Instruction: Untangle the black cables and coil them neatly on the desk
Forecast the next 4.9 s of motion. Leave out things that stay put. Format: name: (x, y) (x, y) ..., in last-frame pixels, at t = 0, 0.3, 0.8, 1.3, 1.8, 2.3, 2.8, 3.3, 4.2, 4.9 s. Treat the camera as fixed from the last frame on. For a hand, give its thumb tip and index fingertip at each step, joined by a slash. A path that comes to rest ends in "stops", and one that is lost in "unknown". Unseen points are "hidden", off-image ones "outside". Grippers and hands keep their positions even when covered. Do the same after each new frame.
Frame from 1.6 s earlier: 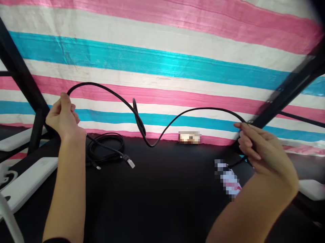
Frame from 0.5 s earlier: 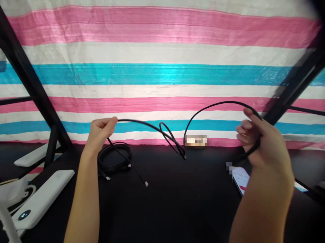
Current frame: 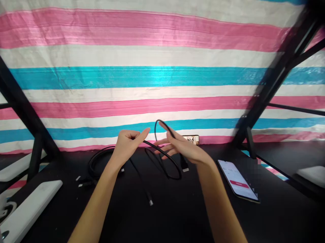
black HDMI cable: (162, 153) (153, 158) (155, 147) (170, 145) (150, 141) (144, 134) (151, 158) (143, 151) (156, 146) (159, 154)
left hand: (149, 130)/(130, 145) (137, 122)/(125, 141) (106, 114)/(102, 134) (127, 130)/(111, 147) (139, 122)/(147, 138) (126, 128)/(133, 125) (125, 136)/(131, 141) (106, 127)/(112, 130) (133, 134)/(130, 144) (126, 124)/(129, 129)
right hand: (165, 132)/(161, 122) (148, 142)/(141, 136) (171, 126)/(167, 121) (182, 121)/(181, 117) (148, 139)/(137, 143) (164, 133)/(159, 132) (146, 142)/(145, 129) (156, 133)/(157, 147) (195, 116)/(182, 126) (208, 115)/(199, 118)

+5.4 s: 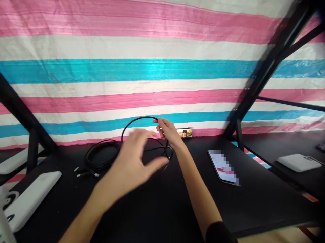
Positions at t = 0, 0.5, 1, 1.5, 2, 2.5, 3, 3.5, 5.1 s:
black HDMI cable: (150, 140) (147, 163) (142, 169) (147, 163) (147, 165) (147, 166) (145, 165) (138, 160) (151, 150)
left hand: (161, 157)/(157, 136) (149, 193)/(150, 202) (147, 197)/(145, 208) (153, 212)/(155, 216) (154, 210)/(154, 214) (154, 207)/(155, 210) (146, 196)/(147, 199) (135, 181)/(137, 183) (109, 129)/(107, 142)
right hand: (158, 118)/(153, 123) (162, 130)/(159, 129) (122, 153)/(118, 145) (141, 171)/(139, 167) (134, 161)/(138, 162) (139, 170)/(138, 160) (136, 161)/(132, 157) (155, 123)/(151, 125) (179, 114)/(175, 121)

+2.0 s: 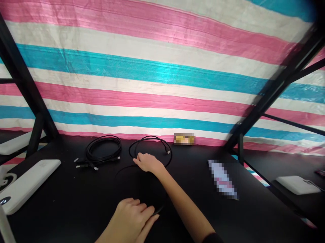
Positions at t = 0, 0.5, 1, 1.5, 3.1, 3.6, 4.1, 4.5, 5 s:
black HDMI cable: (148, 165) (148, 166) (147, 165) (143, 158) (160, 150) (154, 147) (171, 131) (174, 135) (163, 139)
left hand: (153, 212)/(152, 216) (154, 208)/(153, 212) (146, 196)/(147, 200) (137, 179)/(138, 182) (123, 123)/(119, 136) (150, 118)/(146, 122) (145, 124)/(148, 131) (151, 118)/(159, 126) (149, 117)/(156, 128)
right hand: (135, 160)/(138, 162) (139, 170)/(138, 159) (137, 160)/(134, 155) (164, 124)/(160, 126) (191, 118)/(184, 125) (158, 129)/(157, 131) (204, 112)/(199, 110) (210, 112)/(201, 115) (183, 120)/(178, 128)

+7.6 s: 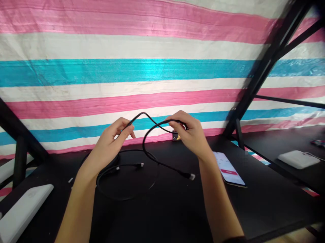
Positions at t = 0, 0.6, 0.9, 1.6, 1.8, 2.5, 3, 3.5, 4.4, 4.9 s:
black HDMI cable: (144, 147) (144, 148) (137, 150) (151, 126) (157, 126) (147, 145) (143, 162) (147, 161) (160, 149) (142, 159)
left hand: (133, 126)/(133, 131) (138, 128)/(139, 130) (128, 120)/(131, 126) (98, 114)/(103, 122) (110, 117)/(114, 126) (144, 130)/(148, 134) (144, 133)/(147, 138) (137, 128)/(138, 129) (139, 143)/(143, 136) (134, 139)/(137, 142)
right hand: (169, 122)/(163, 123) (143, 133)/(142, 130) (147, 128)/(142, 135) (215, 104)/(210, 108) (220, 103)/(212, 105) (145, 132)/(150, 124) (157, 128)/(151, 131) (153, 131)/(148, 143) (189, 111)/(179, 121) (139, 146)/(134, 135)

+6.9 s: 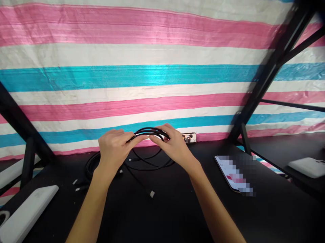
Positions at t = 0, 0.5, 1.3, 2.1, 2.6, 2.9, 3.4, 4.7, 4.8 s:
black HDMI cable: (148, 148) (152, 139) (157, 129) (148, 158) (144, 157) (139, 172) (143, 193) (146, 168) (147, 168)
left hand: (146, 135)/(133, 145) (138, 126)/(131, 143) (142, 125)/(139, 124) (146, 146)/(138, 155) (140, 141)/(133, 151) (130, 155)/(131, 157) (141, 174)/(140, 174) (136, 180)/(139, 173) (135, 179)/(139, 173)
right hand: (150, 135)/(152, 134) (167, 122)/(171, 133) (182, 117)/(175, 126) (159, 144)/(156, 150) (158, 142)/(154, 146) (152, 157)/(151, 158) (146, 177)/(146, 172) (155, 162)/(156, 168) (156, 162)/(159, 170)

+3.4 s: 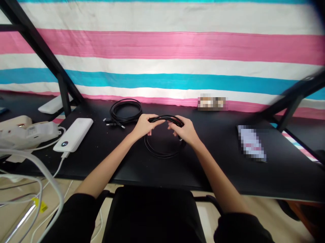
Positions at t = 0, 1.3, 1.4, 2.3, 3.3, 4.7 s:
black HDMI cable: (165, 136) (168, 120) (168, 120) (165, 121) (161, 134) (165, 127)
left hand: (165, 122)/(163, 123) (158, 127)/(160, 123) (157, 126)/(160, 123) (155, 122)/(152, 113) (157, 120)/(155, 115) (168, 143)/(169, 140)
right hand: (170, 125)/(168, 122) (178, 116)/(177, 122) (178, 117)/(179, 124) (177, 119)/(177, 120) (173, 129)/(175, 134) (179, 122)/(180, 117)

